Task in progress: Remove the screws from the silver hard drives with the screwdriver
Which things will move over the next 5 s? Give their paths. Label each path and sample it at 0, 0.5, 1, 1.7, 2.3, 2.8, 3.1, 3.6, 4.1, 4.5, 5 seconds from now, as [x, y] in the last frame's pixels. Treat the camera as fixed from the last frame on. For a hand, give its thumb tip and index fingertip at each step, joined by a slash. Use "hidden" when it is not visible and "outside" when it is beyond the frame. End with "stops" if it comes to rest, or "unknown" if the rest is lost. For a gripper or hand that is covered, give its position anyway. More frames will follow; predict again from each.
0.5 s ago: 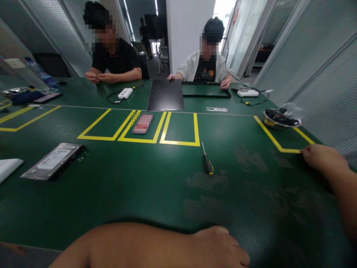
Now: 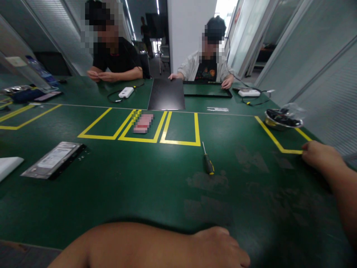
right hand: [301, 154]/[301, 151] [303, 153]/[299, 150] [301, 153]/[307, 155] [300, 151]/[307, 156] unknown

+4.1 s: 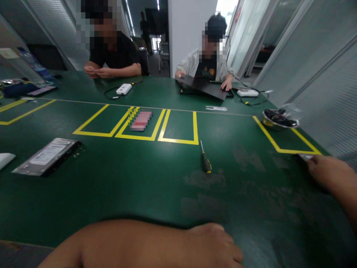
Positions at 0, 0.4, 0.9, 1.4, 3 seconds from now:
right hand: [306, 159]/[311, 166] [308, 165]/[310, 169] [315, 168]/[319, 175] [313, 168]/[316, 173] [315, 171]/[316, 173]

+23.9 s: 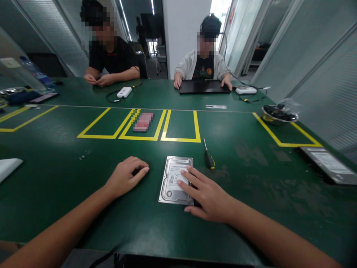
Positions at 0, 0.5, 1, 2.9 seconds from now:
left hand: [147, 169]/[147, 168] [84, 151]/[79, 152] [92, 148]/[84, 152] unknown

